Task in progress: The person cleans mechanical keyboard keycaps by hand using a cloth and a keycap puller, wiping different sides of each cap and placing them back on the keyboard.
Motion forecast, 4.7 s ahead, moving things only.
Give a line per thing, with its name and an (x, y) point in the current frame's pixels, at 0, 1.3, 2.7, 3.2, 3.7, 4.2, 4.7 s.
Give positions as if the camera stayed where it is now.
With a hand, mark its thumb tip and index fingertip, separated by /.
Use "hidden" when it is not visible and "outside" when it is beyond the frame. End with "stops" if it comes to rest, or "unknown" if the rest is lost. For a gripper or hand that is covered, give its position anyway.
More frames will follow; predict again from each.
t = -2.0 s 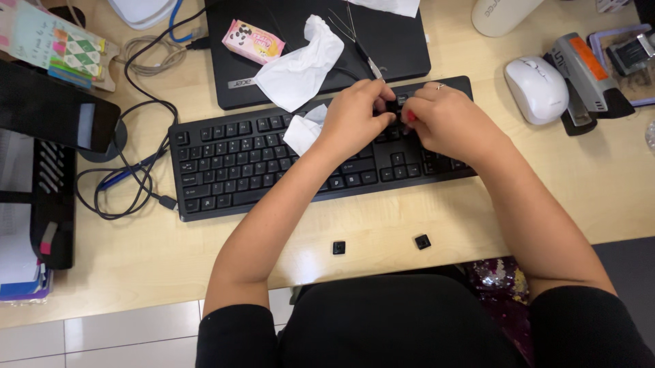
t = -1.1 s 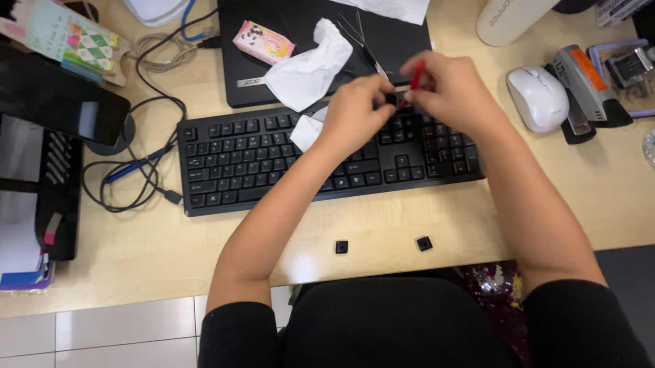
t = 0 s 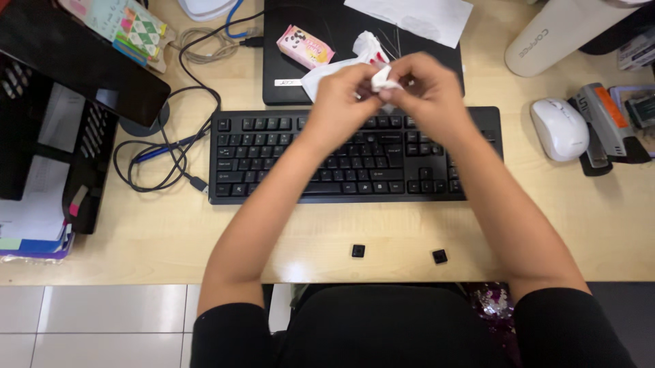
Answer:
small white cleaning wipe: (384, 81) (451, 100) (454, 133) (454, 134) (452, 132) (451, 121) (451, 110)
black keycap: (366, 88) (421, 77) hidden hidden hidden hidden hidden
left hand: (388, 95)/(384, 78) (413, 70)/(417, 89) (432, 136)/(431, 133) (435, 135)/(427, 135) (438, 137)/(430, 133) (429, 133)/(429, 130) (425, 109)/(420, 105)
right hand: (391, 87)/(395, 75) (464, 81)/(455, 63) (442, 135)/(442, 128) (441, 138)/(442, 132) (444, 136)/(444, 130) (442, 134)/(441, 124) (440, 118)/(444, 110)

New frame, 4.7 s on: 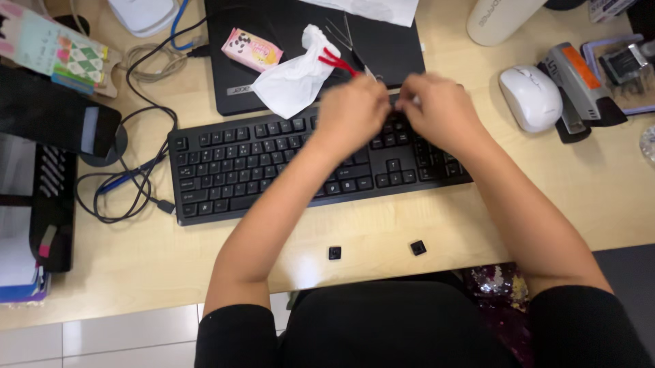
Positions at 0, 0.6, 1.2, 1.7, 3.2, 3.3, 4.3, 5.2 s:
small white cleaning wipe: (414, 101) hidden hidden (395, 163) (399, 98) (403, 87) (373, 62) (382, 55)
wire keycap puller with black handle: (356, 59) (356, 59) (356, 59) (356, 59) (356, 59) (356, 59) (337, 40) (422, 87)
left hand: (386, 105)/(380, 102) (322, 90)/(323, 85) (322, 88)/(323, 84) (368, 94)/(361, 89) (345, 78)/(348, 70) (354, 80)/(350, 71) (346, 64)/(338, 65) (397, 106)/(395, 102)
right hand: (402, 113)/(405, 104) (367, 94)/(373, 78) (360, 91)/(365, 81) (372, 201)/(373, 139) (384, 82)/(397, 63) (388, 59)/(407, 48) (374, 64)/(367, 59) (411, 96)/(416, 89)

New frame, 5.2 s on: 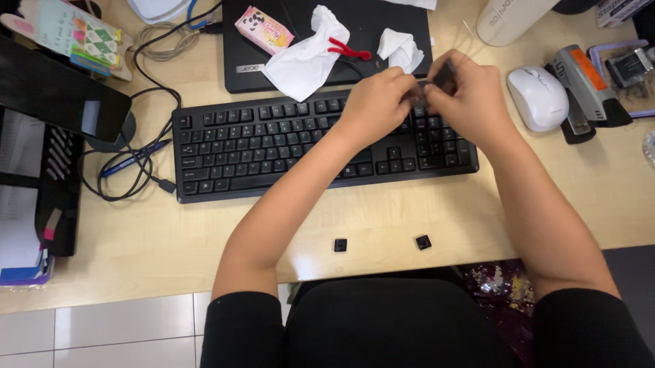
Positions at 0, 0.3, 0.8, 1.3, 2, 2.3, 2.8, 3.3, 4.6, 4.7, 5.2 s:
wire keycap puller with black handle: (443, 78) (460, 80) (467, 80) (456, 76) (454, 77) (464, 75) (464, 76) (458, 77) (462, 81) (460, 83) (456, 85)
left hand: (414, 99)/(412, 95) (421, 110)/(421, 105) (418, 97)/(422, 96) (417, 101)/(418, 100) (426, 97)/(418, 96) (427, 102)/(420, 98) (423, 103)/(421, 102) (423, 99)/(419, 99) (420, 105)/(417, 102) stops
right hand: (428, 89)/(434, 82) (439, 90)/(446, 84) (444, 99)/(444, 89) (440, 95)/(436, 88) (434, 97)/(436, 82) (437, 97)/(436, 87) (436, 101)/(436, 90) (435, 97)/(434, 87) (437, 102)/(438, 90) stops

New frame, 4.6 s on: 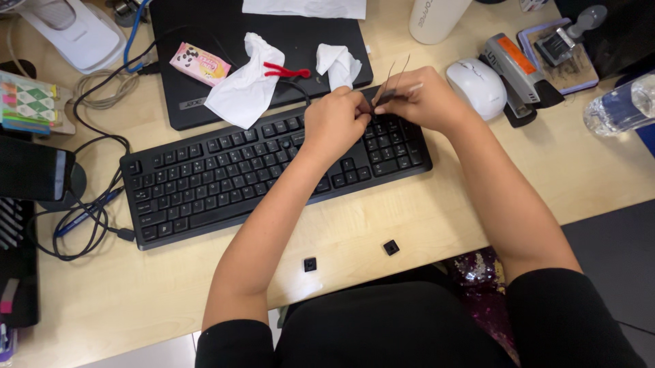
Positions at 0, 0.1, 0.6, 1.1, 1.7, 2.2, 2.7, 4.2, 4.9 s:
left hand: (366, 117)/(363, 114) (365, 116)/(364, 113) (362, 116)/(363, 113) (373, 121)/(366, 116) (376, 126)/(365, 117) (375, 123)/(365, 113) (373, 123)/(367, 111) (381, 128)/(366, 115) (381, 129)/(366, 115)

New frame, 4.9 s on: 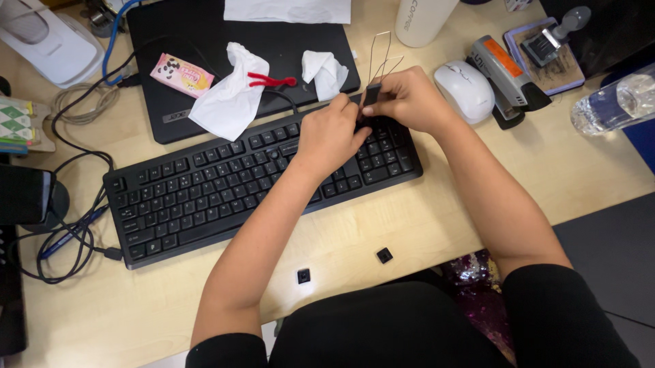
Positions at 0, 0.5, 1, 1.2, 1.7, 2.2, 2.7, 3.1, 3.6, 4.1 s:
left hand: (368, 132)/(352, 119) (366, 129)/(354, 120) (368, 130)/(355, 122) (367, 130)/(354, 121) (365, 131)/(353, 123) (366, 129)/(352, 121) (361, 125)/(357, 122) (362, 123)/(357, 121) (371, 120)/(356, 118) (370, 117)/(357, 114)
right hand: (368, 112)/(367, 103) (370, 119)/(366, 111) (367, 110)/(371, 102) (366, 110)/(370, 103) (368, 114)/(364, 102) (363, 108)/(380, 102) (370, 116)/(367, 107) (367, 116)/(373, 106) stops

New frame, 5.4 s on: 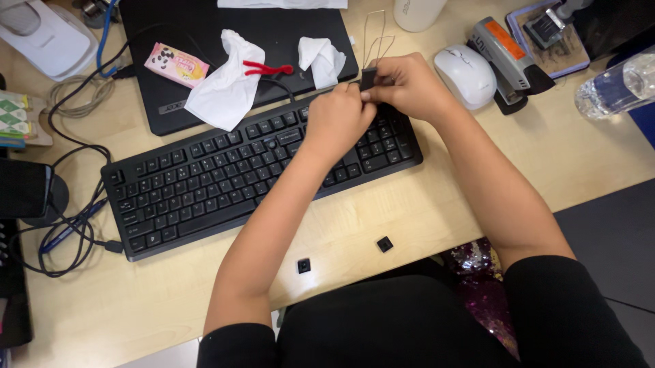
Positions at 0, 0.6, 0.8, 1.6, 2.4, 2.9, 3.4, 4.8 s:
wire keycap puller with black handle: (367, 79) (371, 90) (370, 84) (365, 93) (375, 81) (373, 92) (372, 91) (368, 71)
left hand: (369, 100)/(356, 100) (364, 119)/(358, 110) (366, 122)/(354, 108) (370, 125)/(357, 108) (369, 123)/(358, 107) (348, 113)/(354, 110) (357, 118)/(356, 111) (367, 112)/(361, 107)
right hand: (366, 97)/(366, 85) (370, 110)/(367, 96) (366, 102)/(368, 92) (366, 102)/(377, 95) (370, 102)/(369, 93) (370, 108)/(371, 97) (368, 110)/(365, 100) (365, 88)/(380, 88)

